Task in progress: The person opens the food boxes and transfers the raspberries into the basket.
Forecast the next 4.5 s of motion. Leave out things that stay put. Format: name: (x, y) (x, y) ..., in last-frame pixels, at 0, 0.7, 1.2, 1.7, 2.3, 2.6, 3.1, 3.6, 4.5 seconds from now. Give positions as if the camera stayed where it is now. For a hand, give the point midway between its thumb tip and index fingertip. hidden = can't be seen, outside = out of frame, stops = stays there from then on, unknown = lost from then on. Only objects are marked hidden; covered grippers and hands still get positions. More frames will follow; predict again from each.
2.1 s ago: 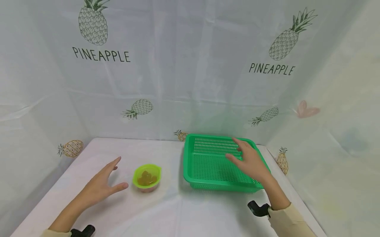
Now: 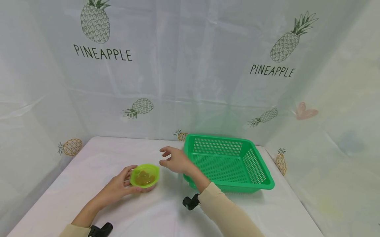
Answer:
right hand: (158, 159) (156, 166) (156, 172) stops

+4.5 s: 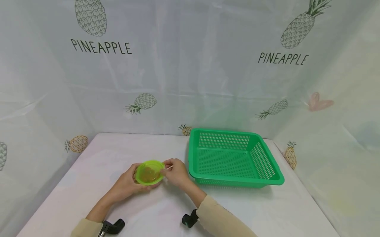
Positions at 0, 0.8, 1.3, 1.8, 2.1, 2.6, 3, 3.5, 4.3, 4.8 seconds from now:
lime green round lid: (150, 172) (149, 174) (150, 174) (146, 177) (150, 167) (153, 157) (157, 157) (158, 160) (158, 161) (158, 163)
right hand: (161, 170) (161, 171) (162, 170) (152, 174) (159, 165) (164, 156) (167, 155) (164, 160) (164, 165) (166, 165)

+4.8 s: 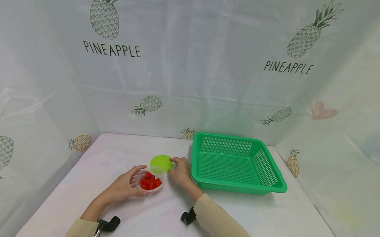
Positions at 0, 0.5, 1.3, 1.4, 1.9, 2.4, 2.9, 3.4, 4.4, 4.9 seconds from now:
red raspberry: hidden hidden hidden hidden hidden hidden (153, 185) (153, 184) (181, 152) (205, 138)
right hand: (169, 167) (162, 165) (154, 178) (154, 179) (153, 184) (151, 187) (151, 188) (150, 189) (181, 155) (206, 139)

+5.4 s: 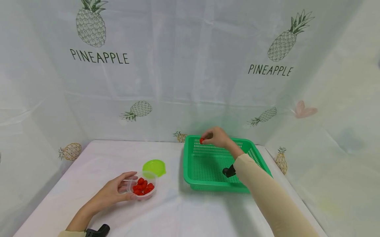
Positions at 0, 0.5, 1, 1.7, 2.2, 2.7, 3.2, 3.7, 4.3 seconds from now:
red raspberry: (201, 141) (200, 145) (200, 150) (198, 155) (200, 159) stops
right hand: (203, 142) (202, 147) (201, 151) (200, 155) (201, 160) (203, 156) (195, 149) (179, 155) (159, 169)

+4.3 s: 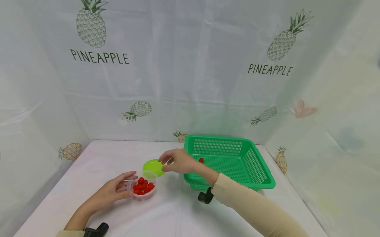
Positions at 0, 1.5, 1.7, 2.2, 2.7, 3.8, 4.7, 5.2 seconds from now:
red raspberry: (141, 180) (141, 180) (141, 180) (141, 181) (140, 182) (140, 181) (178, 138) (201, 133)
right hand: (159, 168) (142, 184) (142, 184) (141, 184) (140, 185) (139, 183) (179, 139) (203, 133)

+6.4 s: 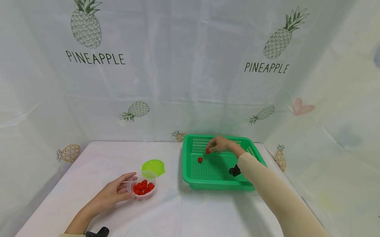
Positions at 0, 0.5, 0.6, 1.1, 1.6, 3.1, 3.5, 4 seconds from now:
red raspberry: (208, 151) (206, 157) stops
right hand: (209, 152) (208, 157) (208, 158) (207, 159) (207, 155) (160, 163) (150, 173) (143, 181)

